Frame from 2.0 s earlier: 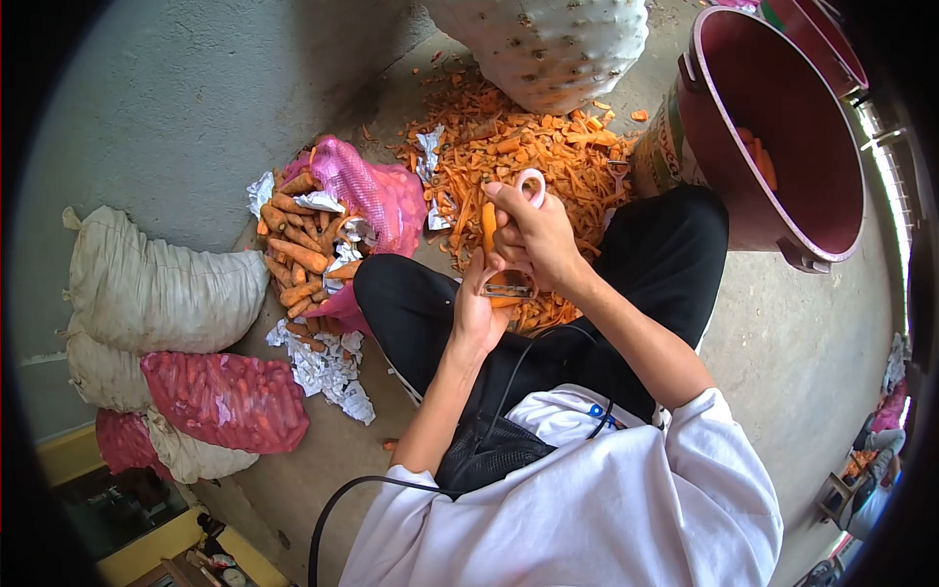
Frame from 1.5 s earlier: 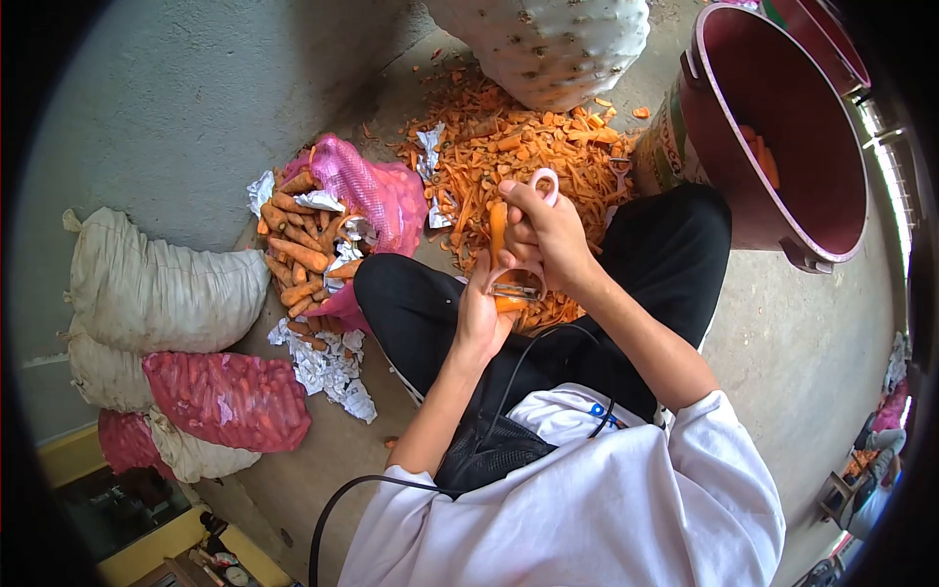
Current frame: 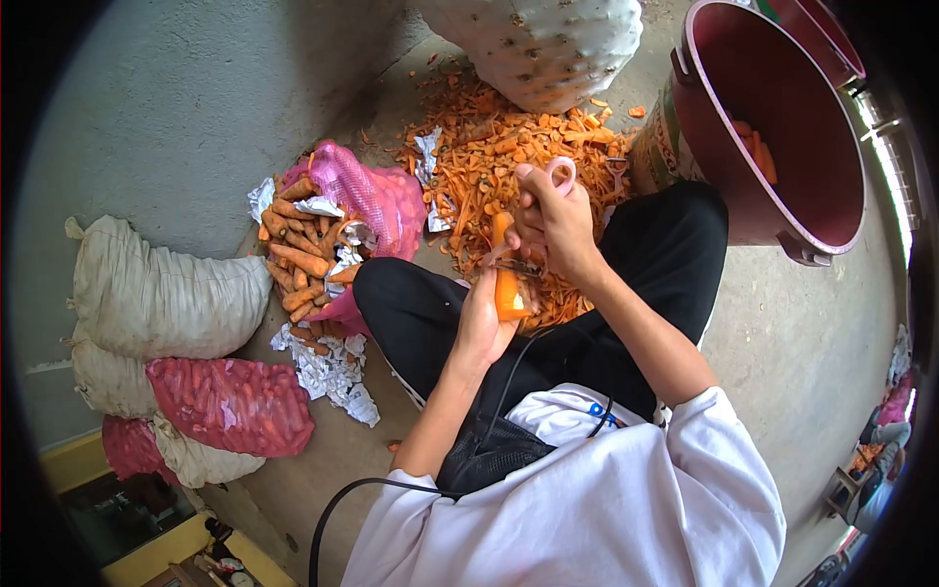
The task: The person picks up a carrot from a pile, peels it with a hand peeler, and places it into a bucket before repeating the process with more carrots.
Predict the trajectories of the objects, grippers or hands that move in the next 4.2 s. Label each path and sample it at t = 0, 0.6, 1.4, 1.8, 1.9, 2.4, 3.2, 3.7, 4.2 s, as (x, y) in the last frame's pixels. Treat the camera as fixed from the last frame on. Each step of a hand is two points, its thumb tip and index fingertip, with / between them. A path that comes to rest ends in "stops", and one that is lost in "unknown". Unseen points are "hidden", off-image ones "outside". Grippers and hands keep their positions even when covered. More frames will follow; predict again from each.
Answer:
orange carrot: (508, 267) (516, 275) (486, 247) (477, 243) (480, 244) (490, 248) (504, 270) (491, 254) (505, 271)
pink hand peeler: (538, 220) (536, 156) (535, 234) (547, 233) (549, 234) (549, 237) (534, 171) (542, 225) (527, 255)
left hand: (488, 258)/(510, 240) (490, 261)/(530, 263) (460, 244)/(500, 248) (456, 241)/(494, 229) (459, 241)/(496, 228) (466, 247)/(498, 229) (481, 263)/(513, 258) (469, 248)/(505, 235) (480, 254)/(518, 255)
right hand: (529, 164)/(536, 196) (518, 114)/(525, 137) (525, 176)/(533, 213) (547, 173)/(549, 206) (550, 174)/(553, 206) (547, 177)/(551, 211) (518, 127)/(520, 150) (531, 165)/(535, 197) (503, 204)/(493, 236)

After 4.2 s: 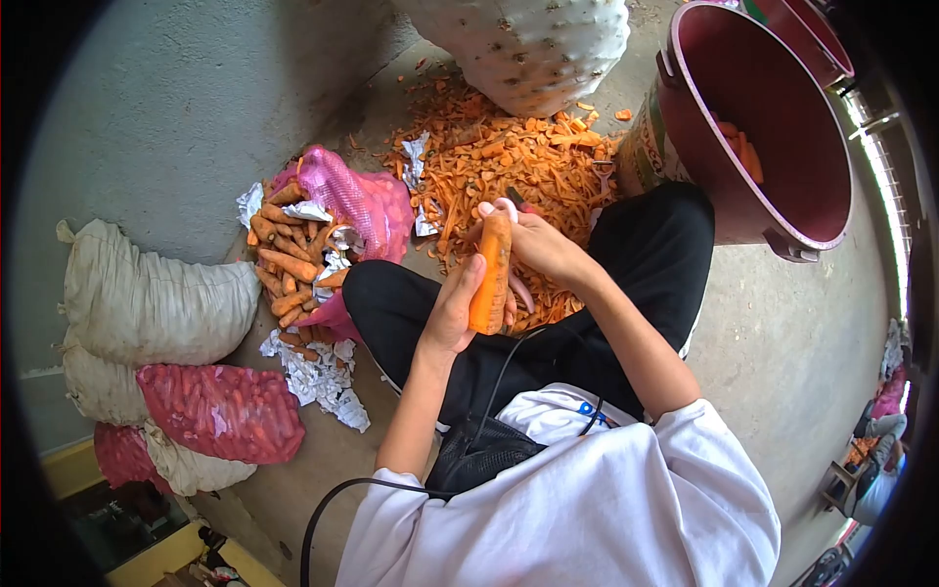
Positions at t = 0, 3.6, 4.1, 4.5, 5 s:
orange carrot: (491, 271) hidden hidden hidden (496, 253)

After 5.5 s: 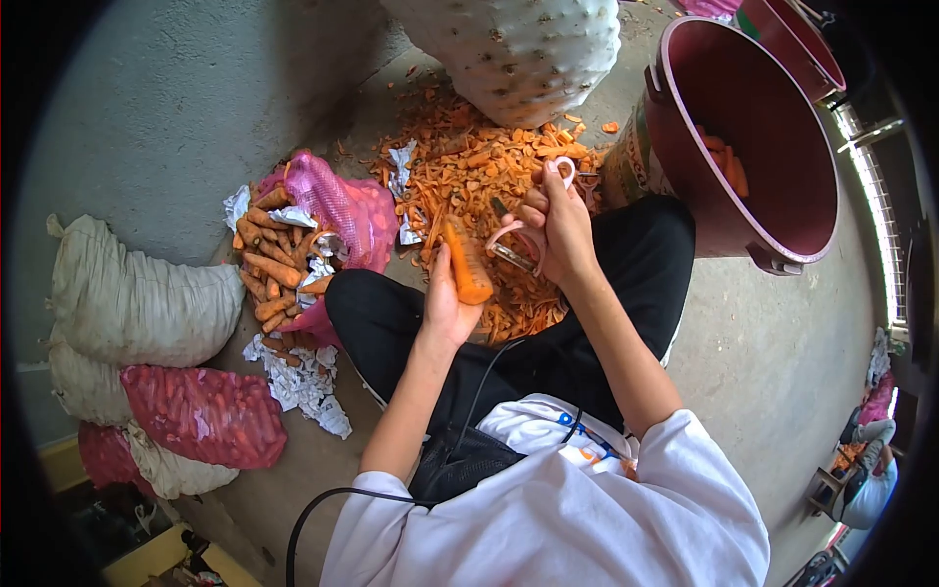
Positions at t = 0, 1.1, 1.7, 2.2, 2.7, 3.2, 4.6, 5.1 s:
orange carrot: (465, 261) (462, 246) (487, 280) (475, 276) (476, 280) (472, 278) (460, 269) (475, 288)
pink hand peeler: (537, 217) (495, 238) (502, 177) (495, 189) (519, 164) (536, 151) (498, 249) (489, 185)
left hand: (444, 246)/(472, 241) (456, 250)/(473, 242) (467, 269)/(496, 270) (471, 262)/(483, 260) (492, 297)/(487, 291) (487, 295)/(478, 274) (444, 267)/(461, 253) (452, 280)/(486, 276)
right hand: (550, 167)/(535, 179) (501, 187)/(499, 206) (499, 136)/(499, 150) (492, 141)/(492, 161) (519, 125)/(519, 139) (535, 111)/(533, 125) (504, 203)/(506, 221) (484, 151)/(486, 159)

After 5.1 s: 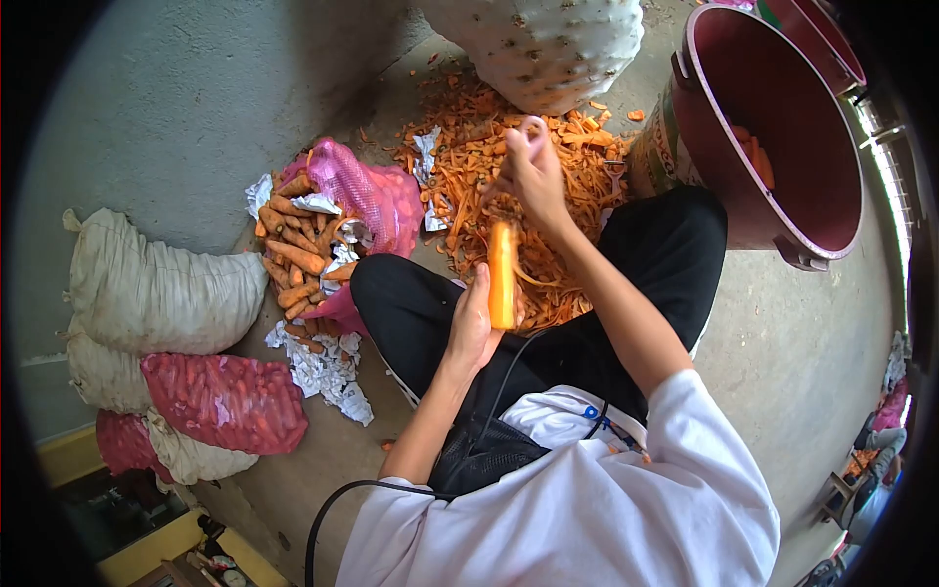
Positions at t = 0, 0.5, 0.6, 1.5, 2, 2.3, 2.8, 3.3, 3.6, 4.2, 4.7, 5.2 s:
orange carrot: (503, 274) (488, 265) (486, 261) (483, 245) (486, 245) (495, 258) (484, 262) (465, 245) (469, 245) (489, 245) (498, 260) (482, 262)
pink hand peeler: (518, 170) (528, 196) (535, 205) (528, 247) (520, 240) (519, 230) (521, 133) (528, 243) (531, 240) (530, 235) (522, 221) (526, 154)
left hand: (480, 266)/(514, 263) (468, 253)/(497, 246) (464, 251)/(496, 243) (458, 250)/(491, 258) (458, 253)/(497, 252) (476, 258)/(498, 248) (460, 253)/(493, 245) (446, 240)/(482, 237) (449, 245)/(482, 248) (470, 245)/(496, 246) (474, 249)/(501, 241) (461, 255)/(494, 248)
right hand: (512, 135)/(514, 143) (534, 149)/(535, 171) (545, 157)/(545, 181) (539, 203)/(540, 216) (524, 198)/(526, 210) (522, 186)/(524, 199) (517, 96)/(521, 104) (543, 199)/(541, 217) (541, 199)/(541, 213) (533, 186)/(537, 203) (519, 169)/(522, 182) (521, 116)/(519, 125)

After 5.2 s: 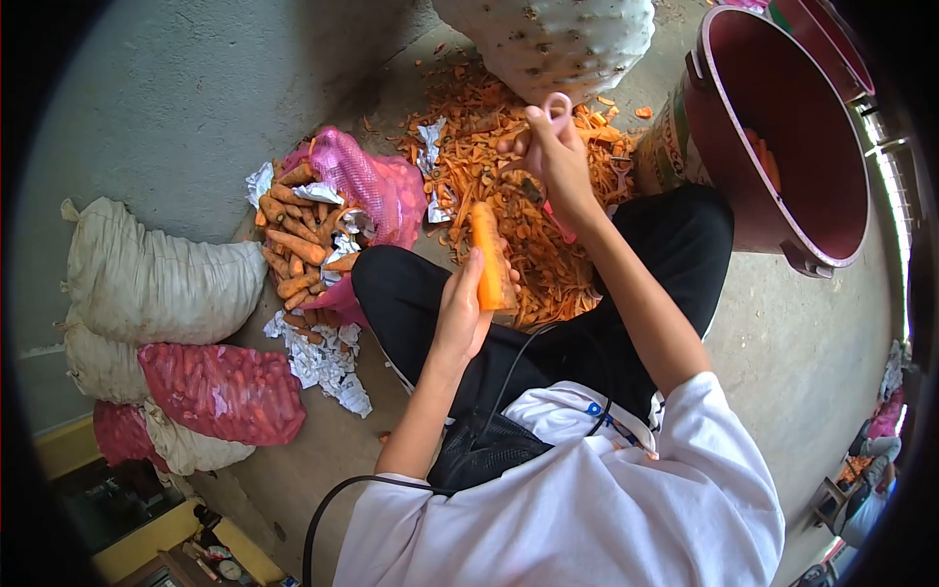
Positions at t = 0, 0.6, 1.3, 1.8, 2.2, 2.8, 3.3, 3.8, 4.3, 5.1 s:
orange carrot: (490, 257) (472, 242) (501, 249) (488, 253) (490, 263) (471, 243) (487, 246) (491, 250) (500, 265) (480, 248)
pink hand peeler: (538, 148) (543, 238) (536, 231) (510, 225) (522, 137) (535, 248) (527, 243) (521, 236) (518, 223) (546, 193)
left hand: (468, 249)/(502, 242) (449, 236)/(488, 243) (486, 250)/(511, 242) (477, 264)/(496, 263) (464, 258)/(505, 251) (447, 242)/(477, 261) (461, 247)/(500, 254) (477, 256)/(500, 251) (490, 262)/(508, 250) (455, 240)/(485, 235)
right hand: (535, 109)/(532, 118) (557, 190)/(557, 208) (541, 180)/(546, 197) (507, 181)/(509, 184) (514, 96)/(517, 104) (552, 197)/(552, 215) (524, 200)/(531, 213) (520, 190)/(525, 200) (518, 173)/(523, 188) (547, 151)/(541, 156)

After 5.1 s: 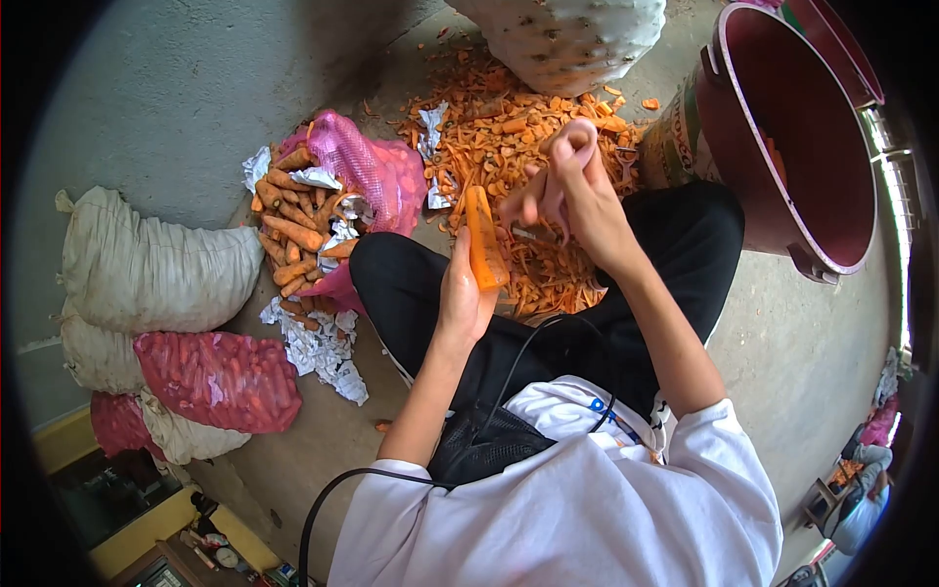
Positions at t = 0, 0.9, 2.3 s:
pink hand peeler: (558, 185) (548, 227) (563, 206)
left hand: (458, 230)/(489, 226) (477, 237)/(511, 245) (469, 230)/(510, 229)
right hand: (561, 140)/(553, 146) (560, 176)/(556, 186) (570, 146)/(567, 162)

